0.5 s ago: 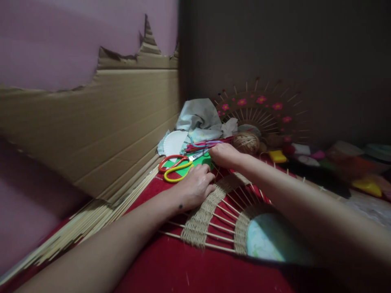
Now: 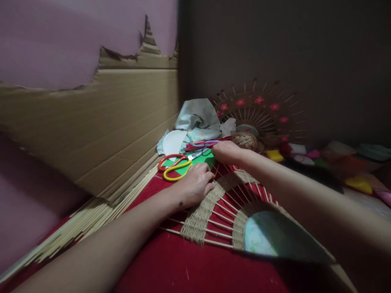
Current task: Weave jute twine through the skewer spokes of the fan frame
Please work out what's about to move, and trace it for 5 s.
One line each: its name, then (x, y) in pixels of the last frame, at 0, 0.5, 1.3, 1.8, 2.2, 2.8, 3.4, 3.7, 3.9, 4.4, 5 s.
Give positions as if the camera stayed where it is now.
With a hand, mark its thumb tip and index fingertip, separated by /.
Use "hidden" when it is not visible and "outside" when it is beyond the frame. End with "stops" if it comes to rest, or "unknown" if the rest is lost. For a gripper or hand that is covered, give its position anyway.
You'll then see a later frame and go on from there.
woven skewer fan frame with pale blue center: (252, 208) (254, 207) (254, 206) (252, 204) (254, 204) (251, 206) (253, 203) (251, 202) (251, 202) (226, 239) (228, 239)
jute twine strand: (214, 157) (231, 162) (242, 168) (244, 158) (239, 153) (230, 155) (255, 166) (256, 168) (252, 167) (244, 183) (251, 189)
left hand: (215, 185)/(214, 182) (215, 184)/(216, 169) (212, 176)/(217, 175) (234, 174)/(232, 172) (231, 174)/(232, 173) (229, 174)/(231, 170) (230, 174)/(231, 172) (235, 179)/(231, 169) (235, 181)/(232, 171) (216, 196)/(219, 186) (237, 192)/(243, 185)
right hand: (215, 153)/(214, 155) (233, 162)/(235, 165) (246, 166)/(244, 168) (246, 157)/(243, 158) (245, 150)/(242, 146) (232, 152)/(231, 153) (260, 167)/(257, 170) (261, 170)/(259, 172) (257, 170)/(255, 173) (249, 193)/(246, 195) (255, 198)/(255, 198)

